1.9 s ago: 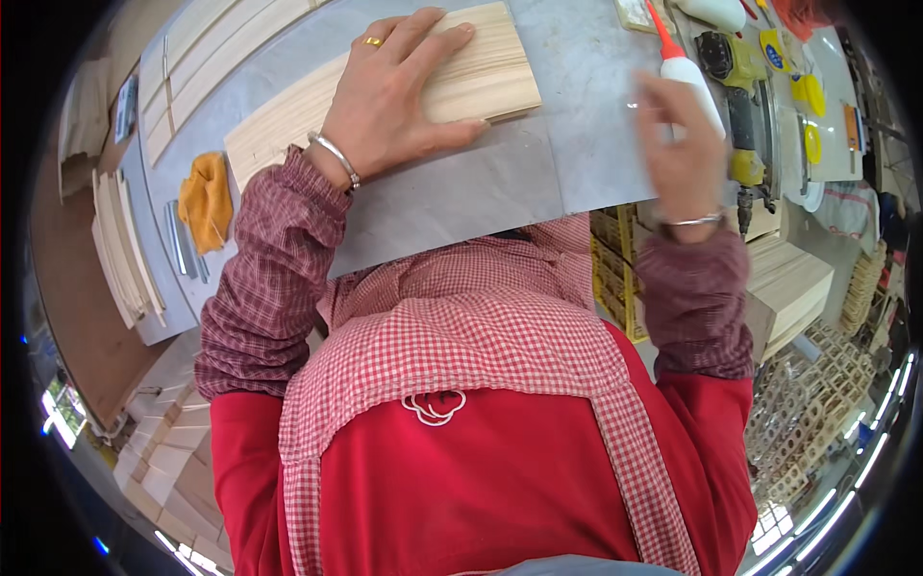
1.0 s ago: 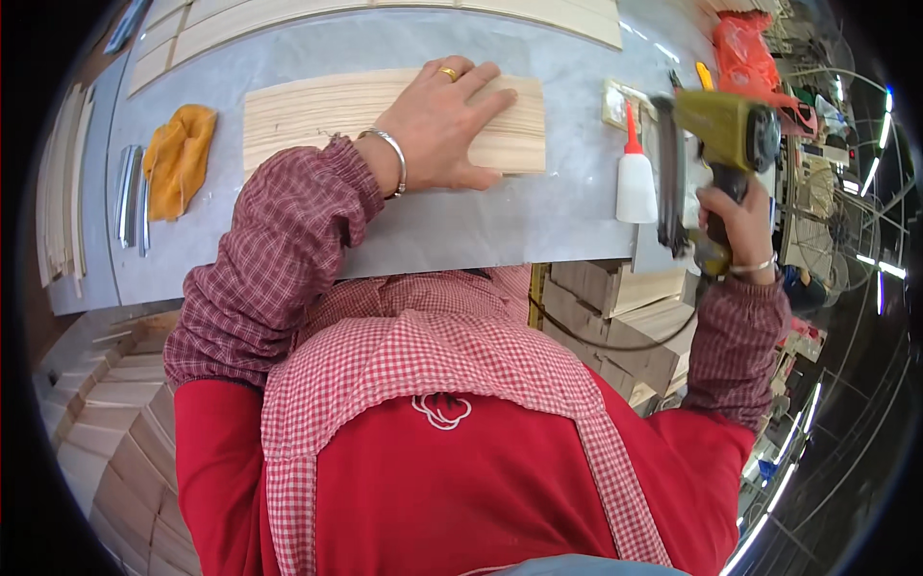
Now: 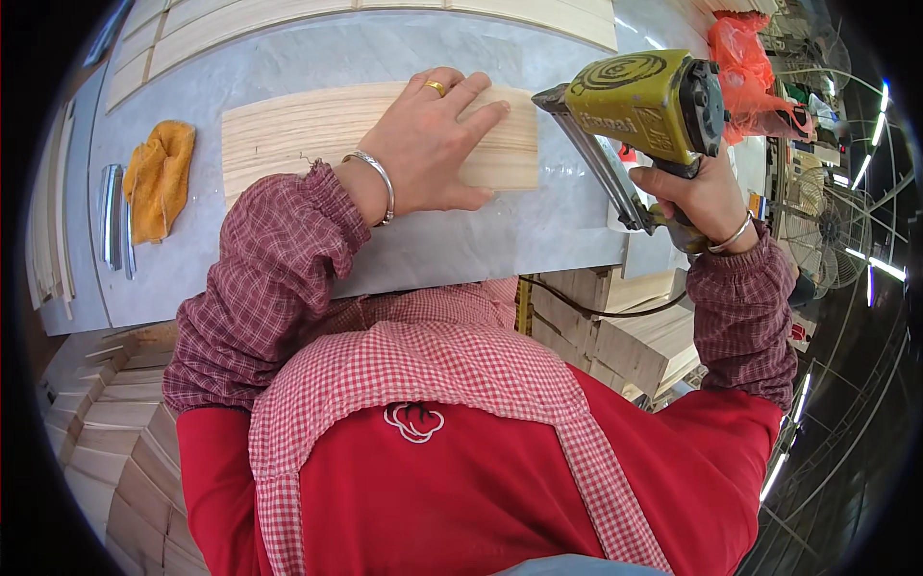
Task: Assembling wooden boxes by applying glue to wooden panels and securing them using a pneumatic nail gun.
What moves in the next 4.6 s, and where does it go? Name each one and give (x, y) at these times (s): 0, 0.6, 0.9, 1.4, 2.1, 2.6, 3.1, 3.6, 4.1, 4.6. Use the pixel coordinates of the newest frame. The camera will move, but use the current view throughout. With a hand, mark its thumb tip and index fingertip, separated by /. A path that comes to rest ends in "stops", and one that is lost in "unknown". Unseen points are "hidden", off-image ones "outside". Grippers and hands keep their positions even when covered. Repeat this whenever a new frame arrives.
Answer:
wooden box with bottom panel: (378, 141) (378, 142) (376, 140) (376, 135) (372, 135) (369, 131) (461, 126) (484, 131) (499, 192) (503, 227)
yellow-green pneumatic nail gun: (645, 122) (650, 145) (644, 169) (648, 206) (638, 207) (639, 210) (630, 209) (645, 208) (639, 199) (635, 206)
left hand: (481, 179)/(498, 108) (479, 178)/(499, 109) (473, 171)/(501, 104) (472, 169)/(499, 100) (438, 174)/(465, 94) (327, 183)/(325, 88) (424, 175)/(428, 83) (464, 166)/(482, 87) (448, 218)/(466, 153) (459, 254)/(481, 189)
right hand: (641, 174)/(644, 156) (645, 197)/(648, 163) (638, 221)/(640, 181) (635, 265)/(638, 239) (625, 274)/(628, 250) (611, 277)/(608, 243) (609, 286)/(610, 249) (617, 276)/(616, 248) (620, 272)/(619, 237) (618, 274)/(619, 259)

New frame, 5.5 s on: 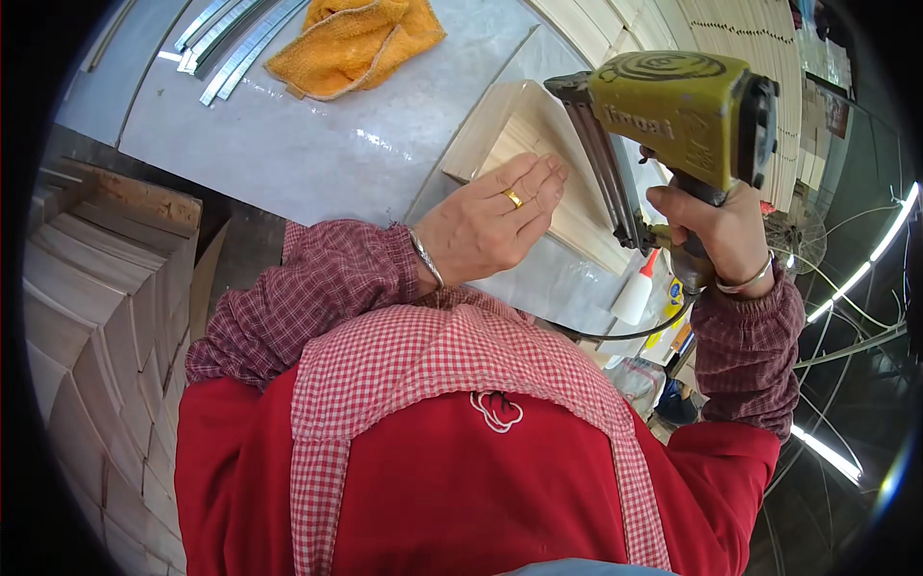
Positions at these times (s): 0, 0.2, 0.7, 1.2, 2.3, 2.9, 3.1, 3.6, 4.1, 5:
wooden box with bottom panel: (545, 170) (545, 169) (546, 165) (538, 155) (531, 109) (552, 121) (552, 121) (552, 121) (552, 121) outside
yellow-green pneumatic nail gun: (675, 130) (673, 125) (671, 134) (660, 142) (637, 171) (728, 216) (721, 248) (699, 261) (683, 245) (690, 243)
left hand: (537, 214)/(558, 188) (535, 214)/(556, 188) (533, 214)/(552, 192) (533, 208)/(548, 190) (518, 220)/(541, 200) (428, 167)/(443, 141) (451, 65)/(460, 39) (391, 37)/(388, 10) (490, 89)/(515, 18) (431, 28)/(494, 18)
right hand: (658, 200)/(662, 172) (657, 202)/(663, 174) (652, 208)/(658, 174) (644, 230)/(649, 173) (644, 227)/(628, 198) (707, 245)/(708, 242) (707, 267)/(708, 271) (684, 278)/(689, 282) (662, 259)/(680, 263) (599, 186)/(614, 98)

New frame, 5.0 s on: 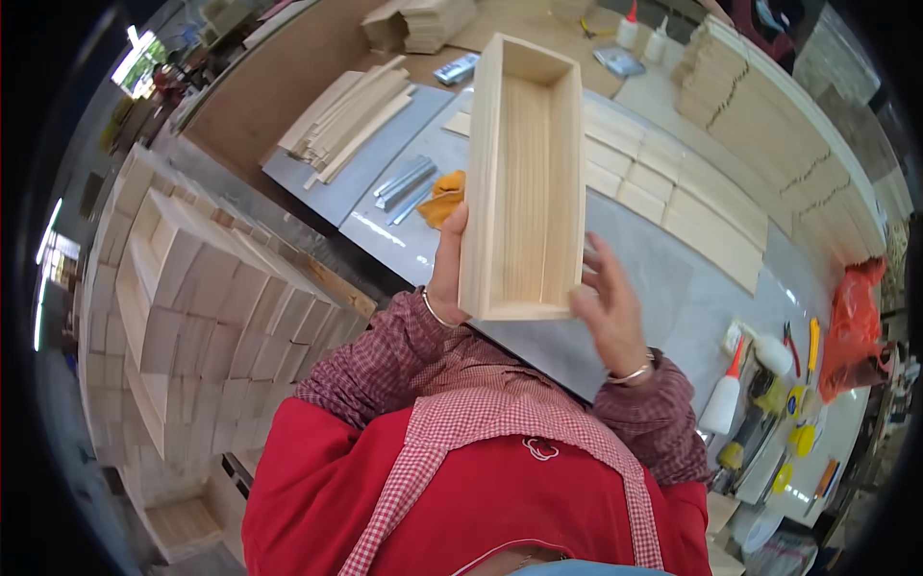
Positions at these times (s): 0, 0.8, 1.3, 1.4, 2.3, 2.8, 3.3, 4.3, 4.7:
wooden box with bottom panel: (525, 180) (115, 399) (137, 353) (142, 354) hidden hidden hidden hidden hidden
grooved wooden strip that folds into a frame: hidden hidden hidden hidden (638, 141) (634, 140) (664, 148) (654, 310) (624, 297)
left hand: (461, 207)/(507, 202) (110, 411)/(113, 397) (129, 366)/(136, 361) (131, 365)/(138, 361) (377, 169)/(380, 140) (587, 139)/(583, 118) (561, 119)/(572, 113) (517, 153)/(526, 133) (449, 156)/(450, 145)
right hand: (571, 296)/(590, 240) (485, 314)/(466, 279) (530, 316)/(519, 296) (534, 316)/(523, 298) (601, 325)/(598, 312) (706, 260)/(698, 256) (703, 178)/(698, 180) (674, 356)/(667, 350) (657, 336)/(649, 337)

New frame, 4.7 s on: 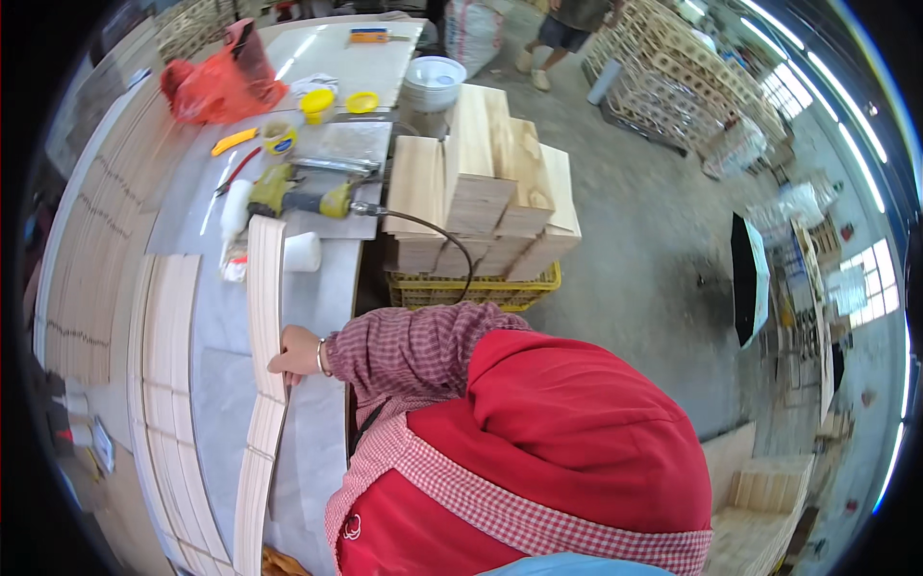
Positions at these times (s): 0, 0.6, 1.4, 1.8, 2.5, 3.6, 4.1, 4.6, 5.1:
yellow-green pneumatic nail gun: (283, 192) (283, 192) (283, 192) (283, 192) (283, 192) (283, 192) (274, 189) (266, 187) (150, 302)
grooved wooden strip that folds into a frame: (265, 410) (267, 434) (240, 480) (259, 481) (255, 465) (256, 455) (250, 478) (252, 476) (252, 471)
left hand: outside outside/(281, 571) (290, 554)/(283, 560) (289, 539)/(266, 544) (284, 532)/(245, 532) (289, 523)/(243, 523) stops
right hand: (276, 370)/(282, 373) (258, 375)/(251, 361) (234, 405)/(192, 415) (261, 441)/(218, 448) (272, 459)/(234, 471) (272, 456)/(234, 464) (248, 272)/(224, 246) (288, 210)/(282, 182) (198, 303)/(194, 288)

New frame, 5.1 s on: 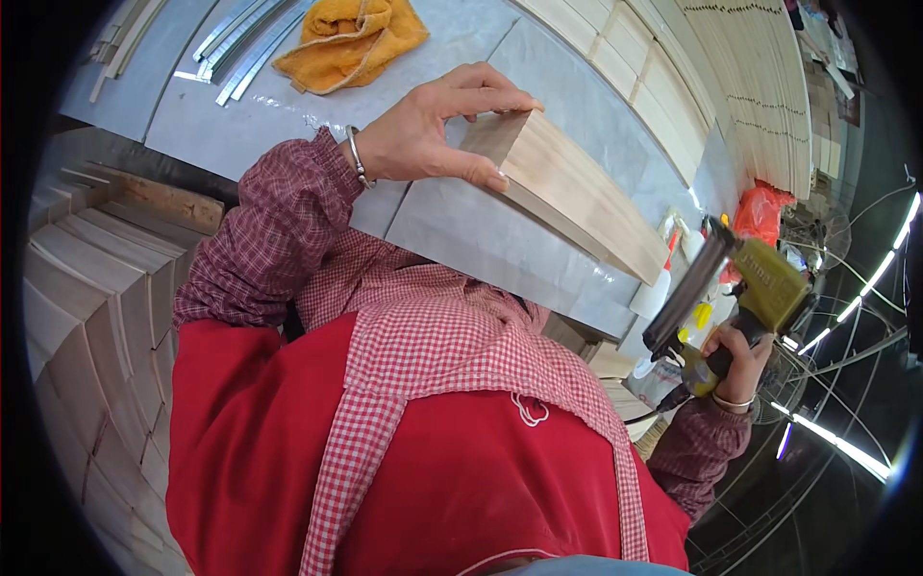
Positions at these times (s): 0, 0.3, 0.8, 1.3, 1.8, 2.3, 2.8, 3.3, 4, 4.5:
yellow-green pneumatic nail gun: (757, 288) (738, 223) (705, 187) (706, 186) (712, 212) (693, 245) (729, 265) (710, 316) (674, 283) (684, 285)
grooved wooden strip that folds into a frame: (574, 190) (575, 186) (570, 189) (568, 187) (567, 186) (563, 177) (566, 181) (560, 171) (550, 161) (550, 161)
right hand: (727, 328)/(729, 315) (697, 296)/(702, 283) (664, 273)/(674, 283) (664, 271)/(673, 271) (664, 302)/(675, 236) (654, 325)/(654, 276) (686, 321)/(693, 305) (687, 334)/(690, 334) (656, 295)/(672, 299) (635, 281)/(652, 284)

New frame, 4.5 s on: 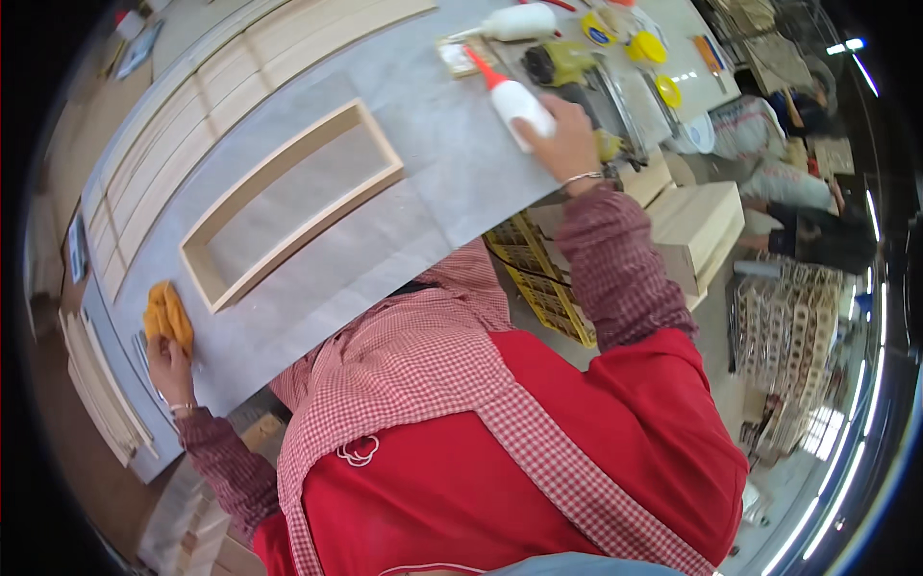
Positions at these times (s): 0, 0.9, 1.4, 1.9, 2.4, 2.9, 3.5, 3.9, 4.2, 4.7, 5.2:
white glue bottle with red nozzle: (519, 109) (282, 173) (250, 204) (242, 170) (232, 133) (318, 84) (468, 51) (508, 64) (528, 97) (454, 115) (215, 157)
left hand: (172, 331)/(166, 318) (229, 314)/(217, 300) stops
right hand: (526, 124)/(551, 100) (292, 118)/(304, 100) (245, 158)/(264, 132) (241, 125)/(260, 102) (230, 94)/(257, 66) (332, 46)/(350, 26) (494, 25)/(507, 11) (537, 43)/(545, 30) (556, 78)/(562, 57) (490, 83)/(488, 59) (217, 112)/(239, 82)

